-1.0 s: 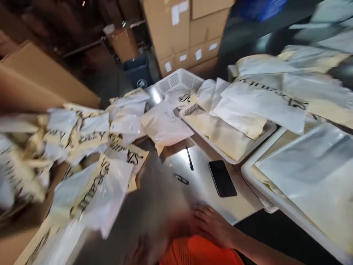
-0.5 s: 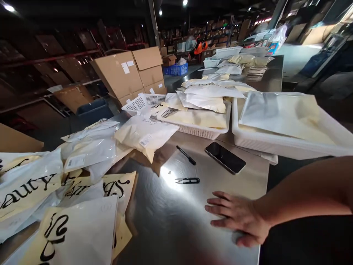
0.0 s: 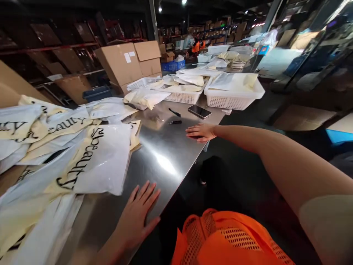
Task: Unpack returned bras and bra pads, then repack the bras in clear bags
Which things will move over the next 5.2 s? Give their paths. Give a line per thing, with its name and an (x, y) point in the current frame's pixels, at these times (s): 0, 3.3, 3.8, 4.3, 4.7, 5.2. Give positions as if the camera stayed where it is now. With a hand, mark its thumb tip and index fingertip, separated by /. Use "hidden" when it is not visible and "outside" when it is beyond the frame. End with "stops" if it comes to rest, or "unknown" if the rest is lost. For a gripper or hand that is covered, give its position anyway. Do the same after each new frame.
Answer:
cream and clear plastic beauty bag: (98, 160) (98, 160) (98, 160) (100, 160) (100, 164) (94, 140)

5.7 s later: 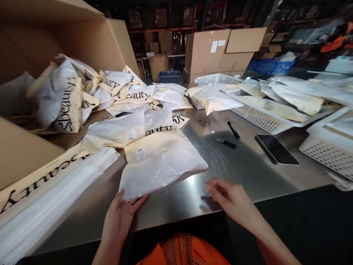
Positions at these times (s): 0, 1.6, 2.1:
cream and clear plastic beauty bag: (160, 163) (168, 180) (179, 176)
left hand: (128, 187)/(129, 183) (134, 203)/(127, 200) (188, 193)/(181, 192)
right hand: (206, 186)/(207, 192) (219, 167)/(220, 162) (220, 165)/(227, 158)

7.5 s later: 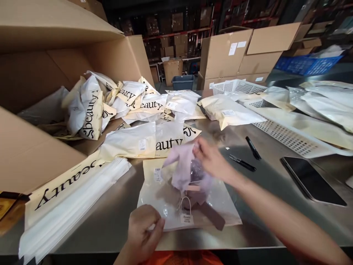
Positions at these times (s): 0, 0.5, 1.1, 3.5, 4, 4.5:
lilac bra with tags: (190, 173) (127, 104) (169, 184) hidden (182, 201) (183, 200)
left hand: (163, 220)/(164, 232) (121, 185)/(155, 153) (132, 192)/(131, 194) unknown
right hand: (191, 148)/(190, 150) (197, 54)/(152, 54) (214, 193)/(228, 182) (295, 210)/(312, 207) (241, 210)/(247, 221) (222, 208)/(234, 219)

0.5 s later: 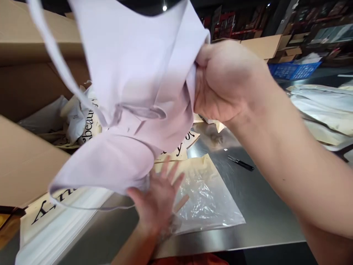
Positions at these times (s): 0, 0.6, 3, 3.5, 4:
lilac bra with tags: (135, 110) (171, 187) hidden (185, 205) (186, 203)
left hand: (128, 188)/(158, 156) (134, 197)/(134, 200) unknown
right hand: (196, 67)/(158, 68) (216, 194)/(229, 182) (294, 206)/(308, 202) (244, 210)/(250, 220) (225, 209)/(237, 219)

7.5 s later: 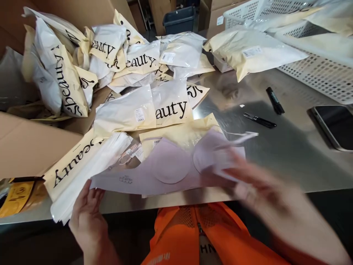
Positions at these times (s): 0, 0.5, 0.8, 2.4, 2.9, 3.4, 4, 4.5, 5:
cream and clear plastic beauty bag: (185, 151) (185, 151) (185, 151) (184, 159) (189, 158) (188, 161) (223, 137) (226, 140) (235, 145)
lilac bra with tags: (188, 166) (191, 165) (187, 164) hidden (240, 210) (232, 192) (221, 161) (216, 164) (225, 153)
left hand: (97, 191)/(88, 181) (105, 169)/(117, 142) (116, 188)/(123, 172) (184, 174)/(187, 176) (197, 173)/(203, 159) (196, 177)/(207, 161) (194, 162)/(208, 148) (197, 151)/(214, 137) (212, 165)/(223, 149)
right hand: (236, 211)/(227, 163) (269, 165)/(269, 142) (173, 157)/(181, 153) unknown

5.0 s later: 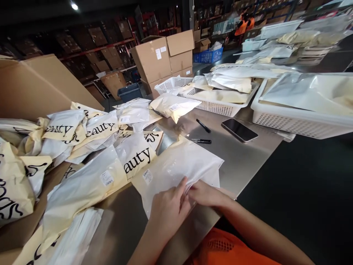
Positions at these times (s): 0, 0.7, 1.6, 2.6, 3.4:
cream and clear plastic beauty bag: (179, 173) (169, 181) (173, 179) (179, 182) (180, 181)
left hand: (181, 195)/(184, 176) (180, 206)/(185, 191) (180, 199)/(184, 189) (172, 227)/(162, 210) (152, 229)/(154, 230)
right hand: (188, 195)/(186, 196) (243, 139)/(256, 130) (248, 153)/(256, 147) (221, 207)/(215, 186) (192, 195)/(191, 197)

